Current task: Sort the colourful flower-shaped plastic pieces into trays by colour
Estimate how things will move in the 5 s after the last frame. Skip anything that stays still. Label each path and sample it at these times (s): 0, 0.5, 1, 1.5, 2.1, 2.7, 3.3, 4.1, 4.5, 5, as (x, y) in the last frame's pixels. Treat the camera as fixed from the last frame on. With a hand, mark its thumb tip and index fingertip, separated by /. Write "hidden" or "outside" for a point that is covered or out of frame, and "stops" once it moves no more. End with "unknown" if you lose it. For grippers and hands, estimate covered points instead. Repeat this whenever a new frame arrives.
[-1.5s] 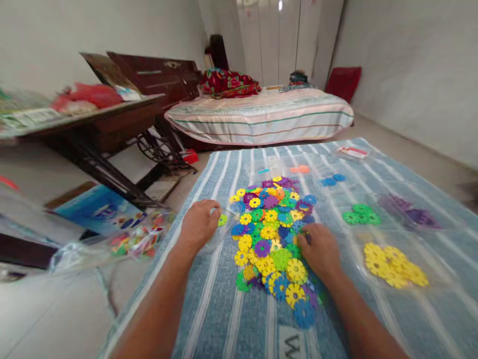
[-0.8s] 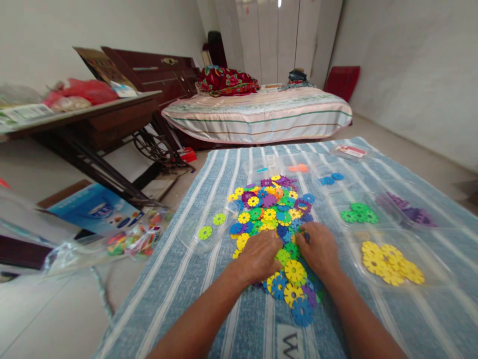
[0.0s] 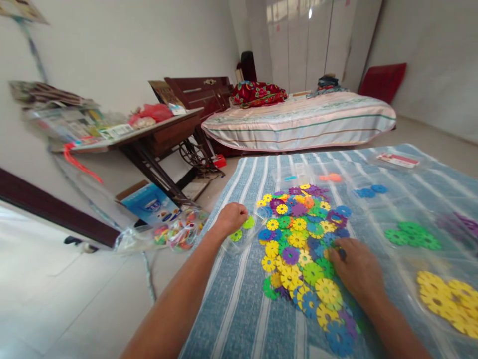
lime green flower piece: (236, 235) (243, 228) (250, 221) stops
left hand: (244, 218)/(246, 220) (235, 238)/(240, 233) (246, 228)/(247, 217) (282, 246)/(278, 252) (276, 251)/(277, 241) (273, 252)/(272, 239) (275, 252)/(277, 241) (276, 256)/(282, 246) stops
right hand: (332, 249)/(333, 245) (332, 250)/(333, 245) (334, 248)/(333, 245) (332, 246)/(333, 245) (329, 282)/(325, 281) (325, 274)/(324, 265) (327, 247)/(321, 244) (288, 253)/(289, 245) (317, 238)/(312, 241) (321, 266)/(318, 259)

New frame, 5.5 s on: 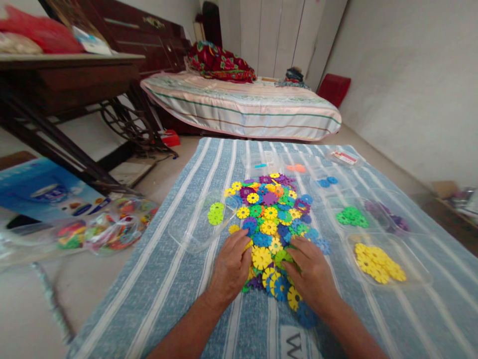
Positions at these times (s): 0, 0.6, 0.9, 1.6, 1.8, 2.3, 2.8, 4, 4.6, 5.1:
lime green flower piece: (282, 258) (276, 256) (216, 210) stops
left hand: (248, 249)/(253, 241) (266, 255)/(266, 261) (212, 211)/(213, 217) (253, 247)/(251, 251) (249, 247)/(250, 245) (247, 248)/(247, 234) (253, 253)/(256, 238) (251, 247)/(252, 235) stops
right hand: (287, 261)/(284, 253) (288, 261)/(282, 255) (312, 256)/(307, 251) (326, 276)/(320, 270) (317, 291)/(315, 280) (314, 289)/(315, 271) (325, 279)/(316, 271) (314, 312)/(311, 306) (324, 246)/(324, 246) (320, 288)/(316, 292)

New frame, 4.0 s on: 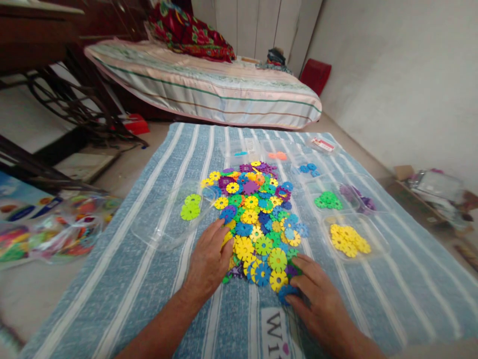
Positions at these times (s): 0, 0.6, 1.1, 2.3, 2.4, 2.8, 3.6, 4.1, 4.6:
green flower piece: hidden (294, 259) (293, 261) (296, 247) (310, 225) hidden hidden hidden hidden
green flower piece: hidden hidden hidden (293, 271) (293, 271) (292, 267) (327, 199) stops
right hand: (292, 295)/(289, 290) (302, 233)/(301, 233) (297, 273)/(294, 276) (306, 250)/(298, 252) (319, 227)/(314, 229) (296, 269)/(295, 263) (335, 211)/(335, 206) (276, 242)/(272, 241) (278, 247)/(272, 244)

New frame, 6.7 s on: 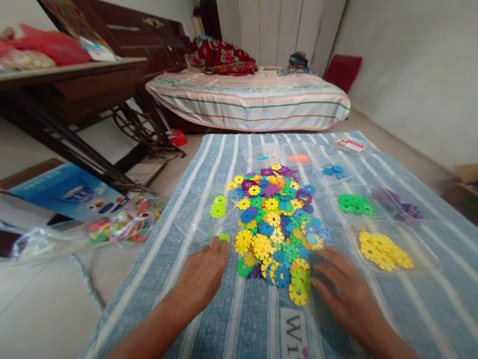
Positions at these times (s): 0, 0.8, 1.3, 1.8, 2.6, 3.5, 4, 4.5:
lime green flower piece: (223, 239) (217, 201) (219, 204) (219, 204) (219, 204) hidden hidden hidden
lime green flower piece: (300, 270) (300, 270) (300, 270) (299, 266) (279, 246) (211, 205) stops
left hand: (210, 261)/(226, 246) (213, 199)/(216, 199) (266, 246)/(264, 252) (290, 279)/(289, 275) (270, 248)/(266, 255) (261, 228)/(263, 227) (251, 247)/(243, 226) (261, 250)/(255, 227)
right hand: (318, 279)/(314, 270) (306, 287)/(304, 275) (306, 285)/(305, 278) (302, 284)/(303, 277) (311, 248)/(311, 239) (314, 242)/(311, 239) (277, 169)/(281, 181) (309, 198)/(307, 206)

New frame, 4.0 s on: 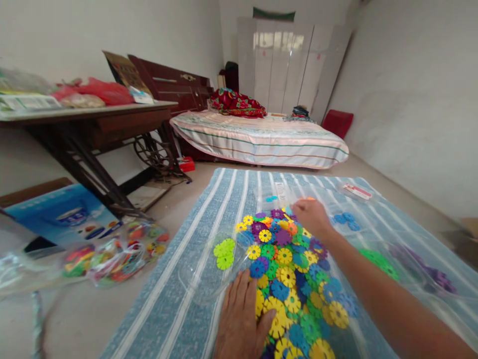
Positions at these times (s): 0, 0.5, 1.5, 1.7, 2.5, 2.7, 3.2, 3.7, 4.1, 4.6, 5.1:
yellow flower piece: hidden hidden hidden hidden hidden hidden (285, 314) (285, 314) (409, 319) hidden hidden
left hand: (266, 311)/(258, 281) (278, 317)/(272, 284) (270, 292)/(266, 273) (271, 292)/(270, 273) (270, 290)/(272, 277) (269, 289)/(272, 277) (272, 291)/(272, 278) (274, 293)/(273, 278) (274, 293)/(273, 284) stops
right hand: (297, 216)/(301, 230) (331, 252)/(329, 261) (292, 194)/(293, 191) (297, 237)/(296, 239) (286, 329)/(287, 319) (292, 325)/(295, 332) (361, 323)/(357, 314) (291, 319)/(291, 318) (409, 325)/(412, 327) outside/(321, 357) (392, 338)/(386, 340)

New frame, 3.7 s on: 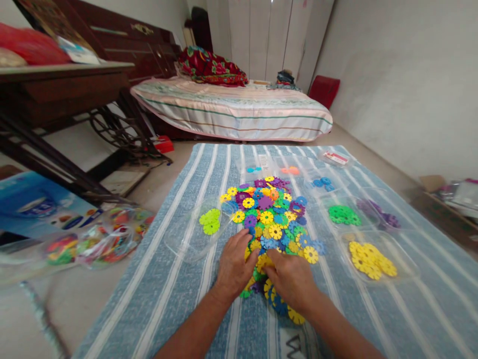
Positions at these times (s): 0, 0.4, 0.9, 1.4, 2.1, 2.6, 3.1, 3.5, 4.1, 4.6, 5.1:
yellow flower piece: (264, 262) (357, 249) hidden hidden hidden hidden hidden hidden hidden hidden hidden
yellow flower piece: hidden hidden hidden (299, 277) (297, 284) (370, 250) hidden hidden hidden hidden hidden
yellow flower piece: (311, 254) (311, 254) (311, 254) (311, 254) (311, 254) (311, 254) (310, 252) (310, 253) (364, 248) hidden hidden
yellow flower piece: hidden hidden hidden hidden hidden hidden hidden hidden (302, 252) (303, 252) (365, 247)
right hand: (269, 266)/(269, 265) (356, 253)/(359, 255) (295, 287)/(293, 287) (343, 263)/(340, 266) (300, 285)/(300, 282) (366, 256)/(368, 255) (309, 260)/(313, 251) (315, 261)/(312, 262) (364, 253)/(368, 250) (304, 257)/(304, 260) (363, 255)/(366, 247)

